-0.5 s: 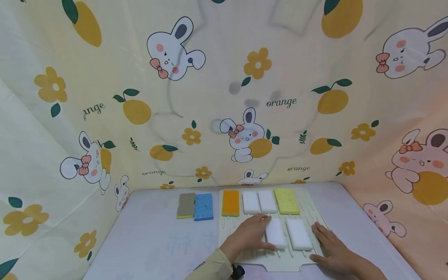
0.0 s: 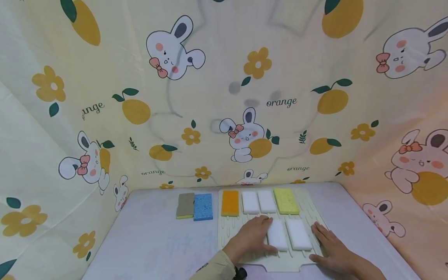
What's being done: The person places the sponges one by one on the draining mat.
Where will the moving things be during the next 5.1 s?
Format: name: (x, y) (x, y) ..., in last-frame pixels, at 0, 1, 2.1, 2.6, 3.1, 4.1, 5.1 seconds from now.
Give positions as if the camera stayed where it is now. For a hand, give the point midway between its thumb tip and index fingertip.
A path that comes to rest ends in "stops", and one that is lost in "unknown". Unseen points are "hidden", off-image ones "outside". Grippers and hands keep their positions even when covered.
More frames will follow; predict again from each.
left hand: (279, 234) (270, 230) (233, 216) (215, 211) (200, 207) (191, 204) (190, 208)

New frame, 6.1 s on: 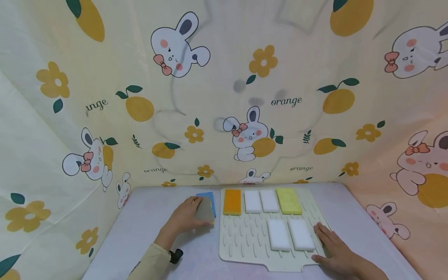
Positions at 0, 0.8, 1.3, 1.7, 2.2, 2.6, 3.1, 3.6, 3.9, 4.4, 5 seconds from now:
gray and yellow scouring sponge: (204, 210) (229, 221) (245, 226) (254, 229) stops
left hand: (210, 210) (236, 220) (252, 226) (260, 229) (264, 231) (265, 230) (252, 222) (233, 215) (221, 210) (211, 207) (210, 206)

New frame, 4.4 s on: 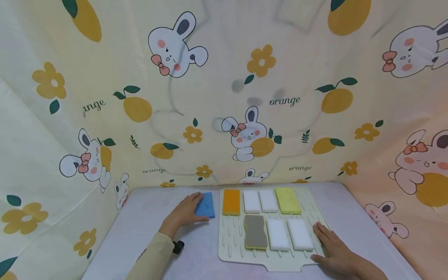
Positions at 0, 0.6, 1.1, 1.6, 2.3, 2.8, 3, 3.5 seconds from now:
blue sponge: (205, 205) (205, 205) (205, 205) (205, 205) (206, 210) (215, 217) (219, 221) (229, 231)

